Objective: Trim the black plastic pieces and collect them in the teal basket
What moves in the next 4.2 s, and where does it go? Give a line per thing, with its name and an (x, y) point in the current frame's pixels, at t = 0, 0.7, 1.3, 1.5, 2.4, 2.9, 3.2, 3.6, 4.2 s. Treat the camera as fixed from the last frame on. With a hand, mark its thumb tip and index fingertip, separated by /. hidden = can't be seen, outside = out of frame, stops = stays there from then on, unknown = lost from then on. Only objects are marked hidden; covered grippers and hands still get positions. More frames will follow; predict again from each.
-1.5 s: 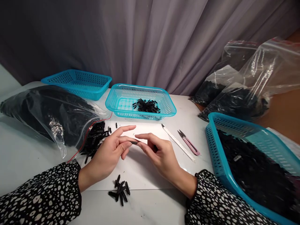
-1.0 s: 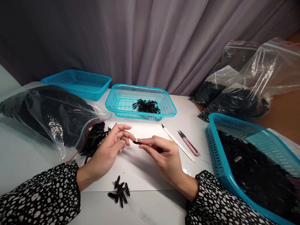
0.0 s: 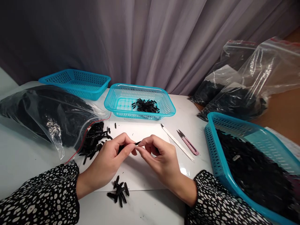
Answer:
left hand: (135, 143)/(135, 152) (133, 141)/(131, 153) (135, 139)/(130, 149) (133, 140)/(132, 147) (137, 145)/(136, 134) (136, 145)/(137, 133) (128, 141)/(134, 128) (136, 142)/(129, 138) (134, 140)/(137, 132)
right hand: (137, 146)/(140, 150) (147, 141)/(146, 150) (139, 143)/(136, 144) (140, 138)/(141, 147) (147, 133)/(143, 137) (135, 148)/(132, 148) (138, 145)/(137, 146) (140, 144)/(138, 145) (143, 138)/(144, 144)

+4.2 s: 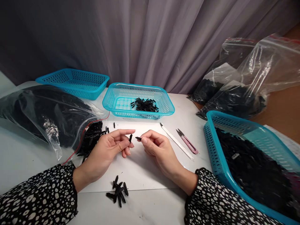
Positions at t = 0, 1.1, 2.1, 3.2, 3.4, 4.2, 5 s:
white craft knife: (177, 141) (177, 141) (177, 141) (177, 141) (177, 141) (175, 158) (199, 204)
small black plastic piece: (139, 138) (137, 146) (135, 143) (138, 121) hidden hidden hidden
small black plastic piece: (131, 138) hidden (134, 155) hidden hidden (127, 161) (136, 153)
left hand: (133, 140)/(136, 132) (135, 147)/(138, 146) (135, 155)/(137, 155) (132, 146)/(127, 149) (131, 149)/(127, 147) (131, 154)/(130, 154) (140, 155)/(134, 153)
right hand: (142, 137)/(143, 143) (139, 144)/(143, 152) (140, 143)/(135, 143) (142, 119)/(142, 124) (144, 98)/(141, 97) (164, 133)/(156, 128) (142, 162)/(144, 165)

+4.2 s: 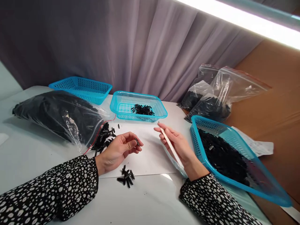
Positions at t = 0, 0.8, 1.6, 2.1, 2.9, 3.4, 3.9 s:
white craft knife: (171, 147) (186, 163) (173, 172) (193, 164) (185, 169) (165, 173) (180, 168)
small black plastic piece: (137, 147) (143, 142) (144, 144) (144, 143) (144, 143) (143, 145) (144, 142)
right hand: (162, 130)/(155, 127) (148, 148)/(149, 150) (147, 148)/(145, 154) (157, 139)/(157, 144) (149, 149)/(149, 152) (148, 150)/(145, 156) (154, 140)/(152, 143)

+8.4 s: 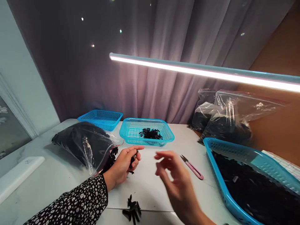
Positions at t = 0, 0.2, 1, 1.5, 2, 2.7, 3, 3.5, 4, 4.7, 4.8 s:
handful of black plastic pieces: (132, 162) (135, 166) (135, 163) (135, 157) (135, 158) (133, 159) (133, 159) (135, 160) hidden hidden hidden
left hand: (139, 149)/(144, 148) (145, 153)/(147, 149) (143, 148)/(141, 158) (147, 152)/(143, 162) (146, 154)/(144, 164) (143, 155)/(141, 164) (143, 154)/(141, 162) (139, 150)/(139, 163) (143, 153)/(145, 155) (144, 155)/(142, 160) (143, 154)/(141, 160)
right hand: (154, 162)/(153, 154) (146, 159)/(141, 154) (147, 160)/(146, 160) (148, 160)/(146, 160) (148, 161)/(147, 161) (149, 161)/(148, 165) (150, 159)/(148, 159) (149, 157)/(148, 161) (151, 153)/(150, 158) (146, 161)/(145, 160) (146, 161)/(146, 162)

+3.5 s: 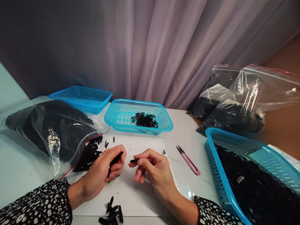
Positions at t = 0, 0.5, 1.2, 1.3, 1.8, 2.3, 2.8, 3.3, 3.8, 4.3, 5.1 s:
small black plastic piece: (134, 161) (138, 157) (132, 162) (131, 162) (134, 160) (126, 183) hidden hidden hidden hidden hidden
small black plastic piece: hidden hidden hidden hidden hidden (126, 152) (129, 161) (133, 158) (135, 158) (135, 158) (135, 161)
left hand: (123, 145)/(121, 164) (128, 151)/(131, 152) (129, 153)/(126, 159) (128, 153)/(125, 159) (130, 148)/(125, 157) (129, 149)/(127, 151) (128, 156)/(125, 154) (128, 154)/(128, 156) (125, 149)/(130, 143) (128, 156)/(130, 152) (131, 164)/(132, 172)
right hand: (135, 157)/(134, 160) (139, 152)/(137, 156) (131, 162)/(130, 160) (131, 162)/(131, 163) (135, 158)/(135, 159) (126, 176)/(128, 183) (133, 162)/(130, 157) (136, 158)/(133, 158) (137, 157)/(135, 158) (137, 158)/(135, 159) (137, 157)/(137, 166)

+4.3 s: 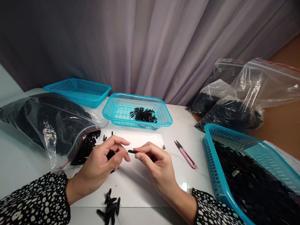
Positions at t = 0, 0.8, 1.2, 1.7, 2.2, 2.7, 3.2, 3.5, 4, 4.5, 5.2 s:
handful of black plastic pieces: (111, 154) hidden hidden (110, 153) (111, 157) (113, 161) (113, 167) (114, 168) (114, 168) (113, 166) (112, 164)
small black plastic piece: (133, 152) (133, 155) (132, 155) (132, 154) (133, 153) (134, 151) (138, 147) (133, 152) (142, 150) (132, 153) (133, 148)
left hand: (126, 150)/(128, 146) (128, 158)/(130, 166) (126, 161)/(123, 174) (124, 145)/(120, 159) (117, 148)/(122, 128) (125, 143)/(122, 137) (128, 148)/(134, 139) (131, 148)/(134, 150) (130, 147)/(126, 155) (133, 150)/(124, 161) (129, 145)/(128, 146)
right hand: (135, 152)/(133, 154) (135, 152)/(135, 160) (134, 155)/(135, 165) (134, 153)/(132, 153) (134, 152)/(134, 150) (135, 151)/(136, 149) (140, 145)/(140, 147) (134, 151)/(134, 150) (142, 146)/(142, 150) (133, 151)/(134, 158) (135, 148)/(133, 147)

